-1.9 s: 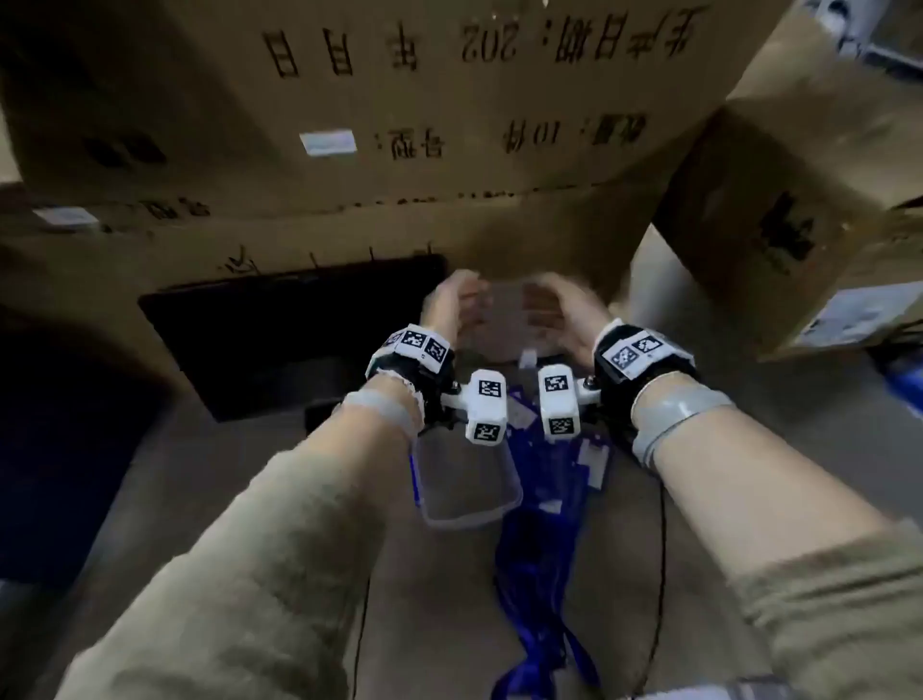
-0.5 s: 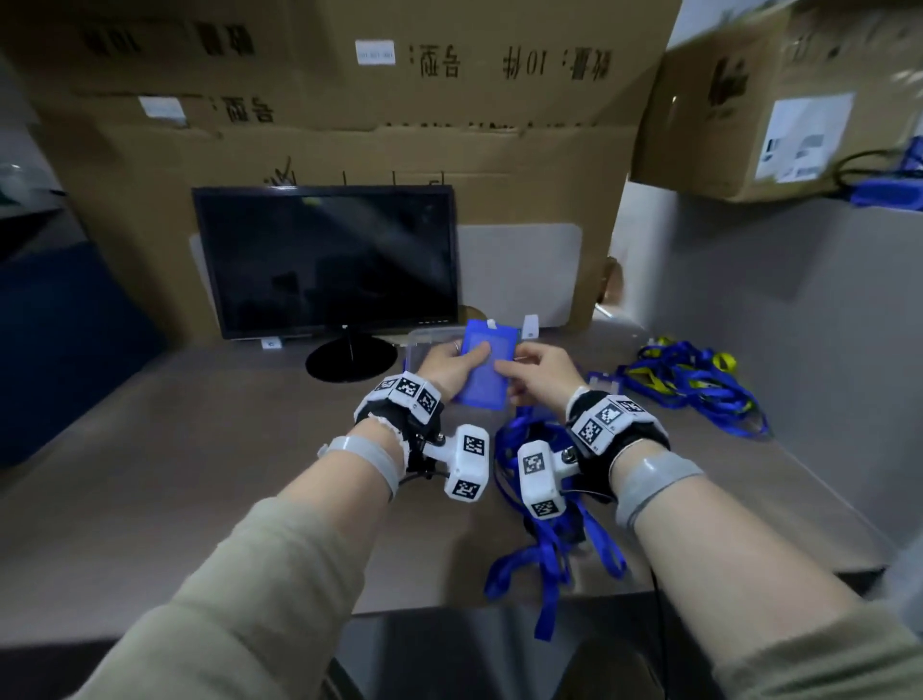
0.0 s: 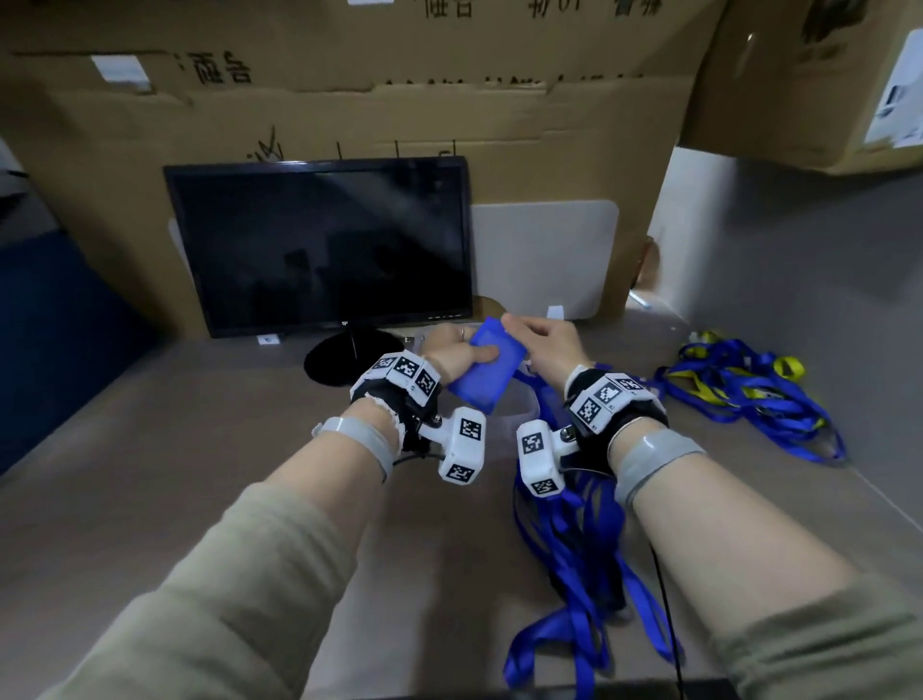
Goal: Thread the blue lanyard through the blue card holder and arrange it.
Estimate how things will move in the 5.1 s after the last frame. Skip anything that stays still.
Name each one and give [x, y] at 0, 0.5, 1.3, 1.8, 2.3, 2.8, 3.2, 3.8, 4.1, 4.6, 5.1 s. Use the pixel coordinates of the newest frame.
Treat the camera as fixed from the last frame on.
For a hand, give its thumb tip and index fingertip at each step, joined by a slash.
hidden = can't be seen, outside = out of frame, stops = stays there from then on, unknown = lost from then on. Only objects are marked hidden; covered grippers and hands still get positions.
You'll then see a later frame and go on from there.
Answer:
blue card holder: [489, 365] [444, 358] [389, 361] [379, 369] [357, 381] [403, 345] [463, 351] [646, 377] [667, 389] [696, 365] [694, 352]
blue lanyard: [542, 400] [495, 368] hidden hidden [394, 343] [460, 322] [471, 381] stops
blue lanyard: hidden hidden hidden hidden hidden hidden hidden hidden [703, 438] [733, 355] [707, 434]
left hand: [493, 353]/[495, 352] [453, 332]/[451, 348] [394, 343]/[386, 354] [389, 351]/[382, 358] [344, 357]/[345, 368] [407, 325]/[403, 333] [471, 336]/[468, 342] [658, 356]/[656, 361] [683, 371]/[671, 374] [681, 356]/[687, 376] [692, 335]/[696, 349]
right hand: [506, 319]/[500, 326] [435, 300]/[430, 316] [410, 323]/[405, 327] [404, 329]/[422, 348] [438, 336]/[445, 342] [468, 304]/[470, 307] [517, 334]/[517, 346] [696, 412]/[696, 411] [701, 451]/[717, 448] [737, 378]/[717, 372] [726, 456]/[718, 456]

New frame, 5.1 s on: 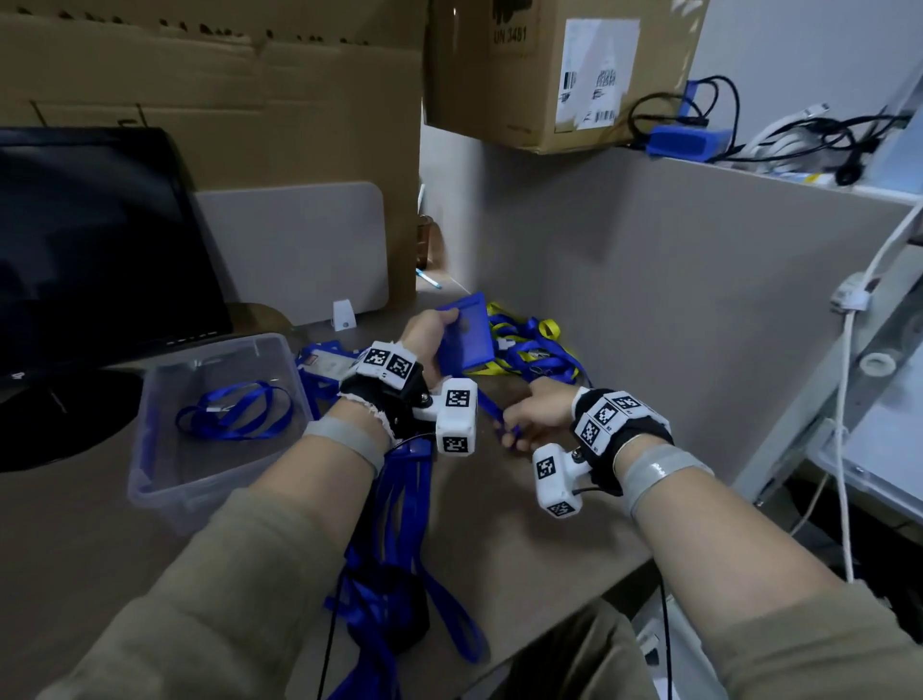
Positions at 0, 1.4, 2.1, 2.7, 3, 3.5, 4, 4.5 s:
blue card holder: [466, 333] [223, 402] outside outside outside outside outside outside
blue lanyard: [492, 408] [266, 402] outside outside outside outside outside outside
left hand: [461, 317]/[468, 329] [214, 381]/[218, 389] outside outside outside outside outside outside
right hand: [509, 425]/[504, 426] [277, 334]/[247, 342] outside outside outside outside outside outside

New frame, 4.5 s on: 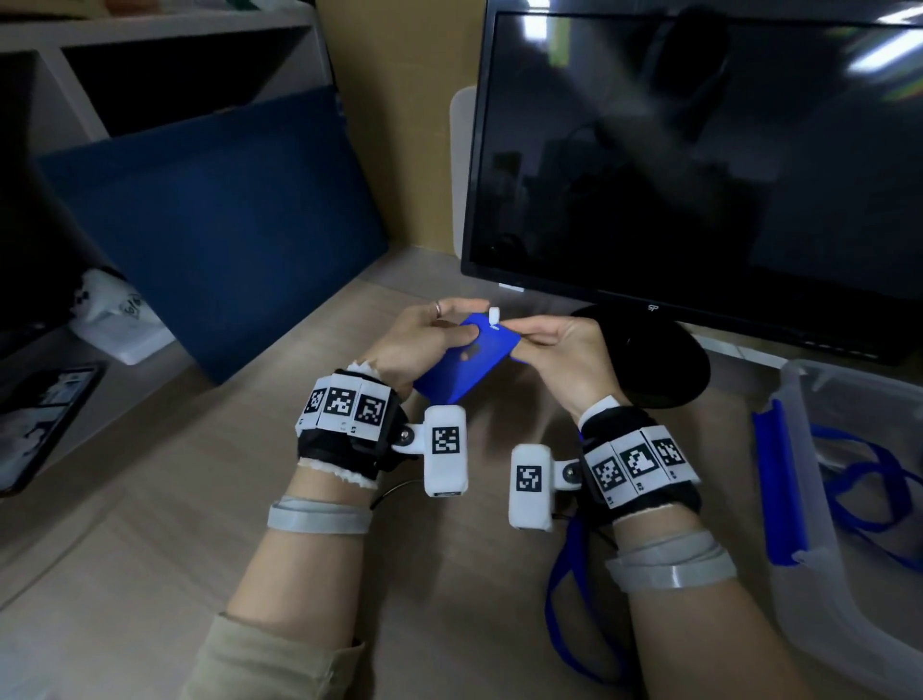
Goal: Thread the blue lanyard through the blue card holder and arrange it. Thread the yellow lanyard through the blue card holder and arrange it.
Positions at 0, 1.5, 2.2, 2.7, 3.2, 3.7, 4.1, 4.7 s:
blue card holder: [467, 359] [330, 300] [378, 324] [390, 315] stops
blue lanyard: [581, 592] [221, 360] [282, 378] [281, 377] [225, 416] [368, 380] stops
left hand: [474, 329]/[485, 308] [205, 362]/[199, 401] [257, 379]/[234, 409] [248, 393]/[247, 411] [205, 415]/[176, 448] [547, 315]/[535, 339] outside outside
right hand: [505, 347]/[501, 329] [330, 332]/[305, 354] [373, 345]/[364, 349] [334, 345]/[327, 349] [306, 368]/[343, 319] [548, 323]/[539, 316] outside outside

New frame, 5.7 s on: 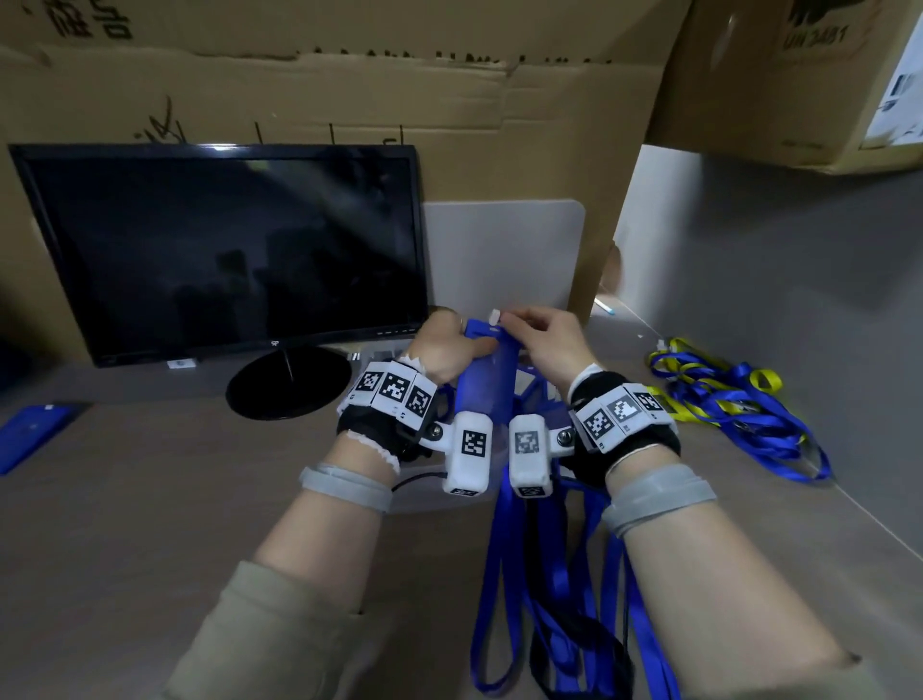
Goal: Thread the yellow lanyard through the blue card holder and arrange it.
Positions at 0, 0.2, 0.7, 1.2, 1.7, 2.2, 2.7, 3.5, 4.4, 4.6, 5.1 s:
blue card holder: [487, 371] [468, 341] [391, 347] [407, 344] [419, 352] [539, 339] [625, 389] [664, 413] [636, 368] [612, 355] [566, 353]
blue lanyard: [499, 577] [485, 552] [441, 354] [459, 331] [424, 428] stops
yellow lanyard: [675, 407] [675, 407] [675, 407] [675, 407] [675, 407] [670, 404] [665, 402] [694, 371] [641, 320] [647, 344] [623, 341]
left hand: [492, 348]/[483, 356] [465, 317]/[466, 323] [373, 312]/[375, 331] [396, 310]/[400, 322] [403, 320]/[401, 335] [533, 310]/[533, 328] [620, 359]/[623, 369] [697, 363]/[678, 389] [633, 316]/[641, 332] [612, 306]/[617, 325] [563, 310]/[570, 328]
right hand: [503, 315]/[498, 320] [488, 304]/[466, 339] [464, 356]/[456, 346] [465, 316]/[454, 301] [467, 374]/[444, 349] [583, 361]/[572, 352] [662, 425]/[655, 417] [692, 380]/[686, 378] [642, 401]/[639, 393] [625, 397]/[639, 383] [657, 363]/[648, 376]

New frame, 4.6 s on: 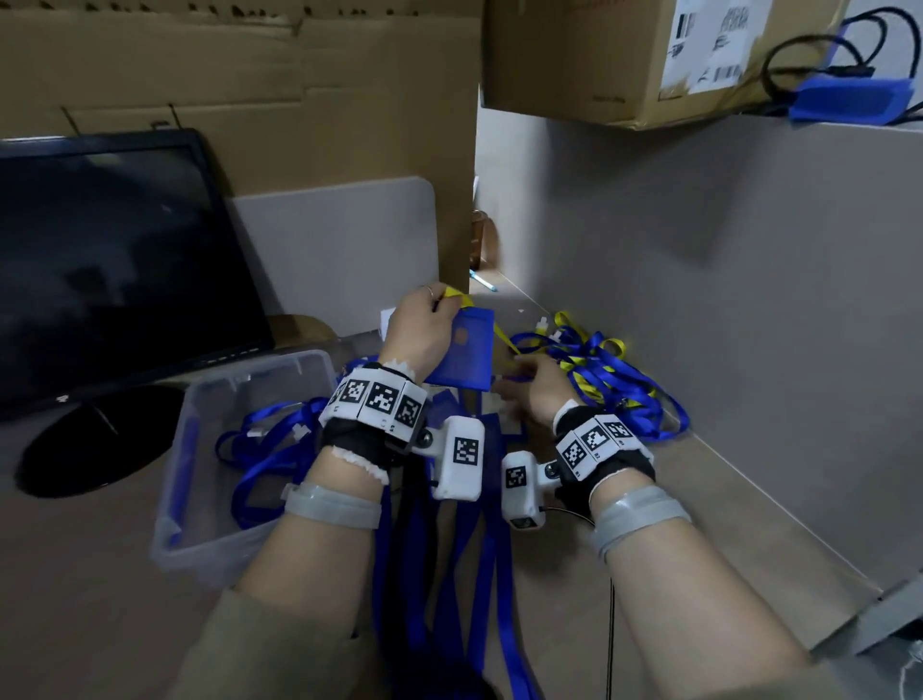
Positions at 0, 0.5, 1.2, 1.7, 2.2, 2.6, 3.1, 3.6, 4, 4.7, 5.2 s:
blue card holder: [464, 348] [416, 354] [398, 373] [184, 426] outside outside outside outside outside outside outside
yellow lanyard: [498, 331] [470, 332] [431, 298] [88, 299] outside outside outside outside outside outside outside
left hand: [455, 295]/[465, 314] [406, 305]/[414, 325] [401, 329]/[397, 339] [195, 388]/[174, 363] [6, 469]/outside outside outside outside outside outside outside
right hand: [496, 384]/[511, 365] [520, 344]/[516, 358] [464, 262]/[446, 308] [119, 216]/[96, 278] outside outside outside outside outside outside outside

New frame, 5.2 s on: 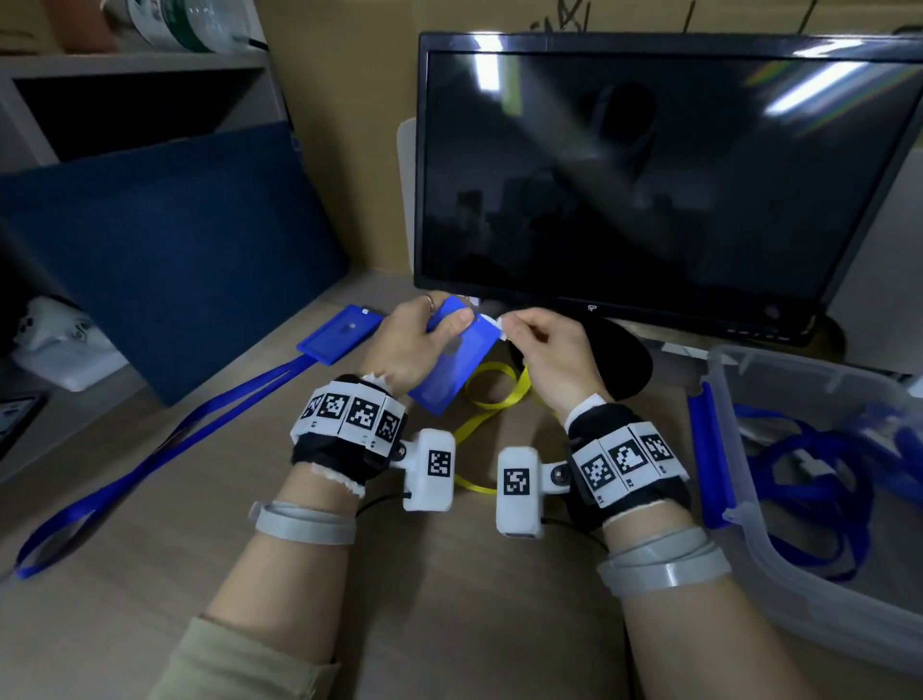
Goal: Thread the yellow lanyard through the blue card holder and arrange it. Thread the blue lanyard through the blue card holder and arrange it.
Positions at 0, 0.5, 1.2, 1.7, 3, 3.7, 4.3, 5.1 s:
blue card holder: [454, 357] [464, 370] [457, 367] [458, 365] [470, 315] [327, 325] [378, 349] [368, 355]
yellow lanyard: [493, 397] [489, 416] [499, 400] [501, 401] [476, 418] [203, 419] [294, 419] [291, 430]
left hand: [469, 308]/[466, 318] [478, 340]/[485, 302] [471, 325]/[474, 310] [467, 323]/[469, 310] [443, 286]/[440, 307] [134, 449]/[125, 488] [239, 437]/[235, 452] [296, 381]/[299, 393]
right hand: [508, 316]/[497, 322] [519, 312]/[505, 304] [486, 334]/[484, 313] [477, 339]/[482, 333] [494, 317]/[485, 349] [323, 367]/[299, 367] [381, 380]/[363, 385] [380, 355]/[380, 348]

